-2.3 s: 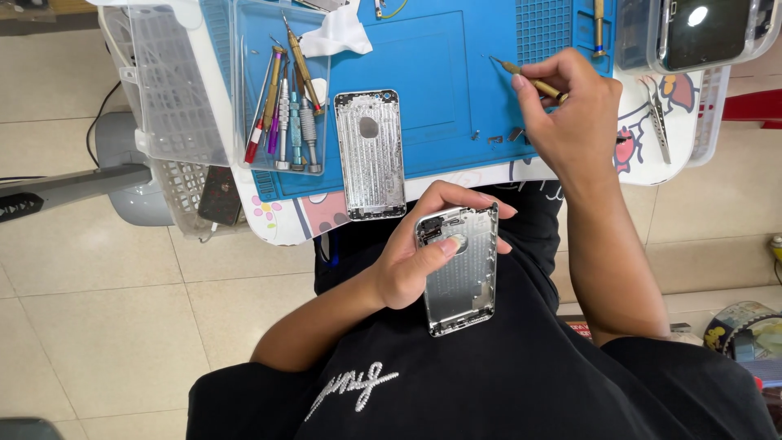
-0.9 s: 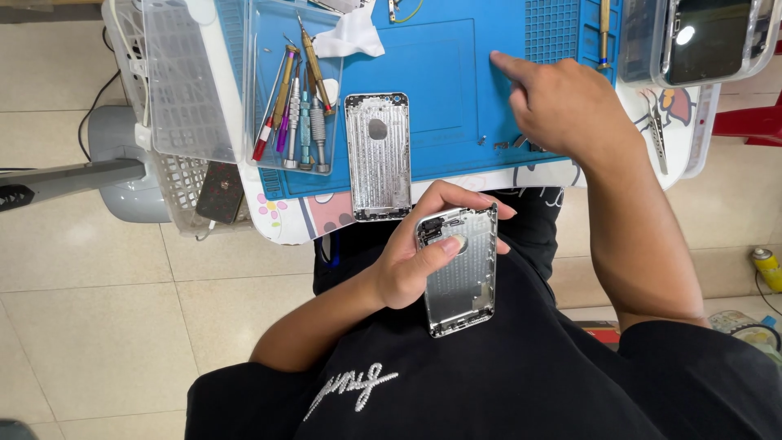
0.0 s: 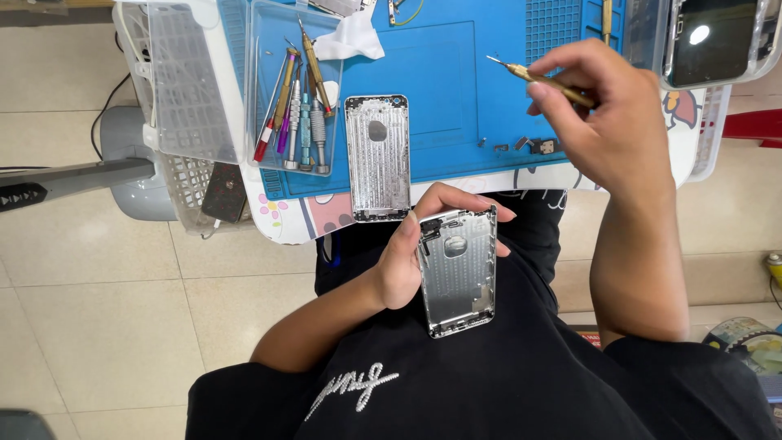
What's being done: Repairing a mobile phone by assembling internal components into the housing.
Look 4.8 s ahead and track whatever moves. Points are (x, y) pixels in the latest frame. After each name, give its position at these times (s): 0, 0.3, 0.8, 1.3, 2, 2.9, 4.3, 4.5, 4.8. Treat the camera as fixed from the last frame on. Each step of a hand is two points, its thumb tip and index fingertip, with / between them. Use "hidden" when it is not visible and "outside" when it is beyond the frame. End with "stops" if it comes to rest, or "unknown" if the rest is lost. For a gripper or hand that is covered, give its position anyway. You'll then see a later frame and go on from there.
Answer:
silver phone housing with black flex cable: (458, 271) (470, 268) (486, 267) (490, 267) (489, 270) (477, 270) (483, 273) stops
gold precision screwdriver: (547, 83) (587, 197) (544, 252) (542, 248) (542, 252) (480, 237) (498, 245) (491, 242) (486, 241)
small black phone component: (431, 227) (443, 226) (464, 225) (466, 225) (466, 227) (462, 219) (468, 226) stops
left hand: (405, 212)/(481, 209) (420, 207)/(491, 210) (442, 208)/(506, 213) (446, 206)/(508, 213) (446, 206)/(508, 212) (445, 197)/(507, 203) (452, 208)/(509, 217) stops
right hand: (533, 93)/(540, 69) (595, 192)/(602, 187) (537, 266)/(525, 240) (543, 267)/(526, 238) (544, 267)/(528, 239) (508, 276)/(489, 233) (507, 276)/(505, 235) (510, 273)/(500, 236) (534, 279)/(497, 242)

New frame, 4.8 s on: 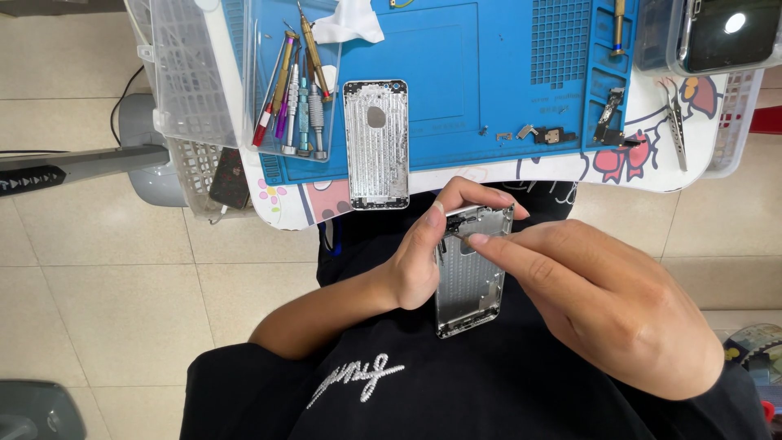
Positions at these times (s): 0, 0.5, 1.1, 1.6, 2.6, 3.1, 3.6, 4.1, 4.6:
silver phone housing with black flex cable: (472, 271) (467, 266) (437, 257) (422, 258) (424, 265) (423, 269) (430, 291) (442, 354) (433, 426)
gold precision screwdriver: (469, 238) (522, 248) (563, 114) (528, 84) (526, 84) (525, 84) (476, 256) (475, 309) (511, 376)
small black phone component: (455, 224) (444, 216) (408, 203) (397, 206) (400, 210) (398, 214) (419, 230) (430, 270) (467, 335)
left hand: (432, 206)/(500, 214) (423, 197)/(490, 204) (384, 179)/(451, 188) (370, 184)/(435, 191) (372, 187)/(439, 198) (369, 193)/(436, 202) (384, 211)/(460, 215) (398, 276)/(472, 273) (387, 358)/(461, 358)
right hand: (519, 280)/(479, 240) (552, 267)/(541, 226) (556, 109)/(570, 84) (527, 91)/(528, 59) (528, 92)/(506, 46) (513, 93)/(521, 34) (444, 246)/(443, 234) (450, 301)/(450, 291) (469, 368)/(473, 362)

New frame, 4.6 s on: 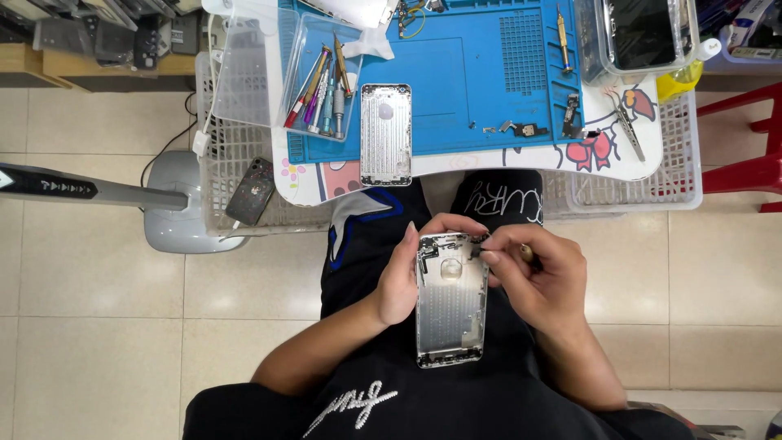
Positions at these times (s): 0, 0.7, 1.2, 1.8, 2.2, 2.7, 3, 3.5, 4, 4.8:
silver phone housing with black flex cable: (451, 299) (446, 244) (446, 201) (447, 201) (453, 188) (477, 196) (471, 191) (467, 176) stops
gold precision screwdriver: (525, 252) (555, 179) (529, 3) outside (531, 159) (523, 221) (505, 221) (467, 190) (467, 191) (461, 187)
small black phone component: (479, 249) (519, 186) (499, 25) (497, 18) (497, 18) (497, 18) hidden hidden hidden hidden
left hand: (409, 219)/(477, 232) (415, 175)/(478, 176) (416, 143)/(477, 155) (418, 144)/(479, 157) (405, 135)/(466, 135) (421, 154)/(475, 143) (432, 162)/(467, 158) (433, 153)/(470, 154) stops
right hand: (484, 253)/(488, 242) (525, 180)/(527, 178) (507, 12)/(514, 5) outside (521, 169)/(523, 150) (520, 226)/(525, 208) (497, 226)/(501, 205) (469, 195)/(475, 177) (470, 195)/(474, 179) (464, 191)/(469, 176)

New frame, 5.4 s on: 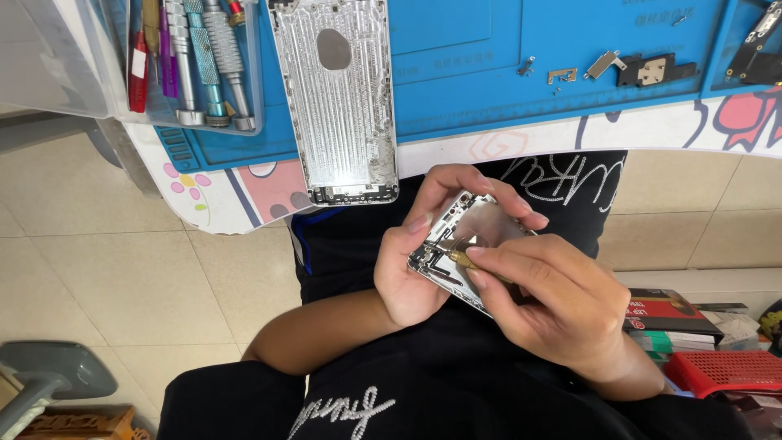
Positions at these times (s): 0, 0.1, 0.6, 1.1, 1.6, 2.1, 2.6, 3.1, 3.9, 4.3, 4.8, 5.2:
silver phone housing with black flex cable: (475, 255) (476, 255) (477, 256) (477, 258) (478, 258) (480, 261) (481, 250) (482, 232) (479, 278) (477, 287) (503, 271) (513, 257)
gold precision screwdriver: (469, 263) (470, 260) (469, 260) (471, 261) (471, 260) (473, 264) (479, 255) (479, 242) (480, 276) (482, 286) (511, 288) (497, 274)
left hand: (423, 217)/(482, 200) (423, 215)/(484, 197) (421, 217)/(481, 206) (422, 219)/(486, 199) (423, 216)/(486, 197) (425, 220)/(489, 199) (429, 209)/(491, 193) (432, 193)/(490, 175) (424, 237)/(491, 209) (422, 245)/(487, 217) (441, 233)/(511, 200) (435, 237)/(495, 197)
right hand: (471, 263)/(478, 249) (472, 262)/(479, 248) (469, 261)/(480, 248) (472, 260)/(483, 248) (473, 263)/(485, 248) (474, 266)/(484, 252) (478, 256)/(490, 238) (483, 243)/(491, 227) (477, 277)/(486, 262) (476, 282)/(483, 267) (495, 287)/(507, 257) (479, 265)/(491, 251)

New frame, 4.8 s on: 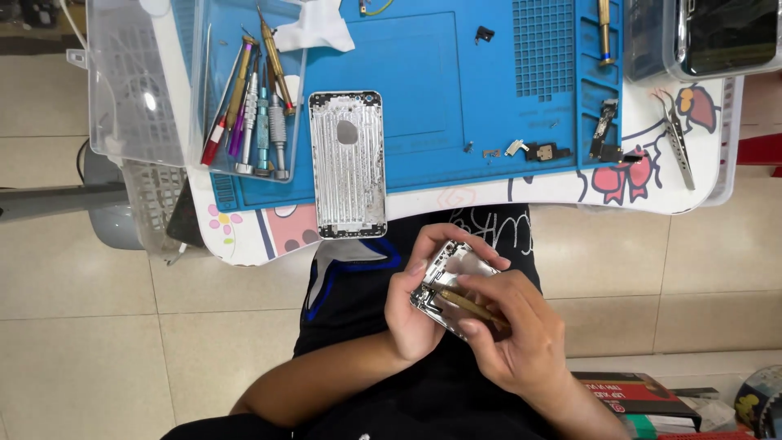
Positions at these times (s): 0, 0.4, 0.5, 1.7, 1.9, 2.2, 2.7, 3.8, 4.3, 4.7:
silver phone housing with black flex cable: (464, 291) (471, 281) (470, 280) (466, 271) (462, 270) (460, 270) (456, 272) (473, 297) (468, 306) (468, 307)
gold precision screwdriver: (472, 308) (461, 300) (457, 298) (452, 289) (451, 286) (434, 281) (430, 281) (536, 235) (523, 92) (503, 154)
left hand: (419, 262)/(466, 240) (414, 266)/(455, 240) (410, 264)/(453, 240) (394, 246)/(447, 233) (390, 248)/(444, 233) (390, 249)/(444, 235) (386, 248)/(439, 237) (416, 247)/(473, 247) (416, 242)/(470, 248) (416, 241)/(470, 249)
right hand: (460, 310)/(467, 282) (448, 295)/(456, 282) (444, 292)/(452, 282) (433, 288)/(452, 269) (433, 287)/(449, 265) (432, 286)/(446, 276) (428, 287)/(443, 273) (525, 233)/(537, 217) (528, 101)/(519, 81) (524, 97)/(504, 69)

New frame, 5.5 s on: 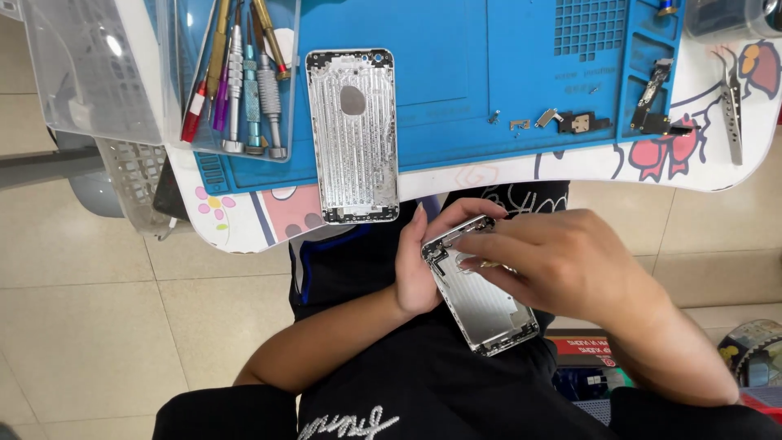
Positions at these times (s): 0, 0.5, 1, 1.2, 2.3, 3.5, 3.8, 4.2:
silver phone housing with black flex cable: (480, 286) (483, 286) (483, 284) (481, 284) (464, 282) (485, 292) (494, 295) (498, 305)
gold precision screwdriver: (486, 264) (474, 260) (480, 254) (496, 251) (556, 15) (543, 253) (530, 261) (526, 278)
tiny metal bracket: hidden hidden (465, 240) (479, 236) (516, 16) hidden hidden hidden
left hand: (416, 201)/(496, 212) (422, 200)/(501, 216) (432, 198)/(504, 220) (428, 199)/(501, 221) (429, 199)/(498, 230) (454, 210)/(531, 227) (459, 220)/(538, 239) (461, 231)/(540, 254)
right hand: (473, 269)/(466, 247) (483, 258)/(467, 243) (484, 257)/(477, 243) (493, 253)/(495, 242) (552, 33)/(552, 24) (539, 259)/(545, 231) (526, 267)/(537, 243) (530, 287)/(533, 268)

